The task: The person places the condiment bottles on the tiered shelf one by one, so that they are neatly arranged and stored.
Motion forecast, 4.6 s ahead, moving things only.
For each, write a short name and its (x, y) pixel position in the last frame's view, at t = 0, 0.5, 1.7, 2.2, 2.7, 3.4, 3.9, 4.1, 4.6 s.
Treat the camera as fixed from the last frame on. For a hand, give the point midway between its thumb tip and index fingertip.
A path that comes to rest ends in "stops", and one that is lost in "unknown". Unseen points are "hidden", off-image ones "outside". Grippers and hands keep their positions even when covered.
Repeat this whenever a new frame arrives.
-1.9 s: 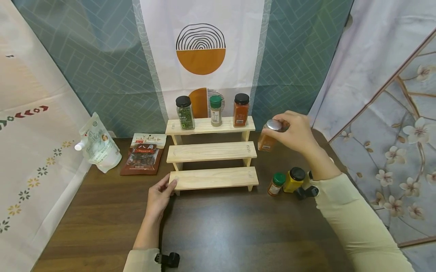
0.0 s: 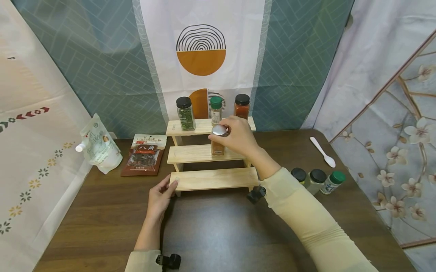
silver-lidded jar of orange-brown spice: (218, 142) (207, 140) (187, 143) stops
right hand: (211, 133) (199, 133) (178, 132) (205, 135) (229, 144) (248, 151) (263, 158) (268, 163) (274, 178)

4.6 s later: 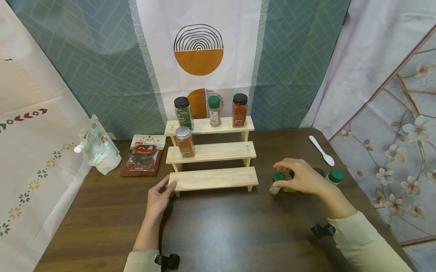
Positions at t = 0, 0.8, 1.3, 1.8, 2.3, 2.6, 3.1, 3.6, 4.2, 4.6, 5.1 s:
small green-capped bottle of reddish spice: (276, 184) (274, 176) (270, 157) (257, 148) (241, 142) (232, 141) (217, 140) stops
right hand: (272, 177) (274, 172) (269, 153) (255, 141) (237, 135) (228, 133) (212, 133) (210, 133) (226, 141) (235, 145) (247, 148)

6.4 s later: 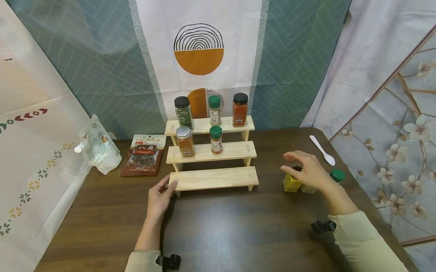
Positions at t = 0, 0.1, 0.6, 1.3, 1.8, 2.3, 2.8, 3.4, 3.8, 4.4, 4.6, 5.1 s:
black-lidded jar of yellow spice: (293, 181) (293, 181) (295, 179) (289, 170) (282, 155) (267, 144) (250, 141) (242, 138) stops
right hand: (281, 163) (285, 164) (292, 175) (287, 165) (282, 148) (266, 136) (248, 133) (238, 128) (240, 130) (259, 141) (266, 146) (288, 156)

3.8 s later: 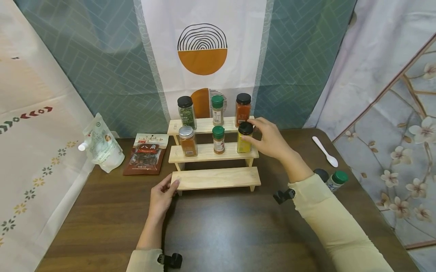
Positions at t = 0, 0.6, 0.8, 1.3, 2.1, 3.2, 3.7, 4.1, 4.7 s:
black-lidded jar of beige spice: (320, 176) (320, 176) (320, 176) (320, 176) (318, 181) (301, 174) (290, 167) (274, 166) (245, 168)
right hand: (243, 130) (262, 142) (268, 147) (291, 157) (312, 177) (300, 170) (288, 162) (272, 161) (240, 162)

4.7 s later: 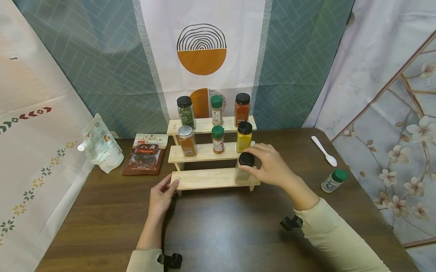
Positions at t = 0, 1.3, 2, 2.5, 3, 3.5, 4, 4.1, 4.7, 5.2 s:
black-lidded jar of beige spice: (244, 167) (205, 169) stops
green-capped bottle of pale spice: (334, 181) (334, 181) (334, 181) (334, 181) (334, 181) (332, 179) (331, 178) (331, 179) (314, 175) (284, 166)
right hand: (240, 161) (197, 164) (222, 162) (248, 163) (273, 164) (303, 163) (328, 171) (330, 174) (312, 171) (283, 164)

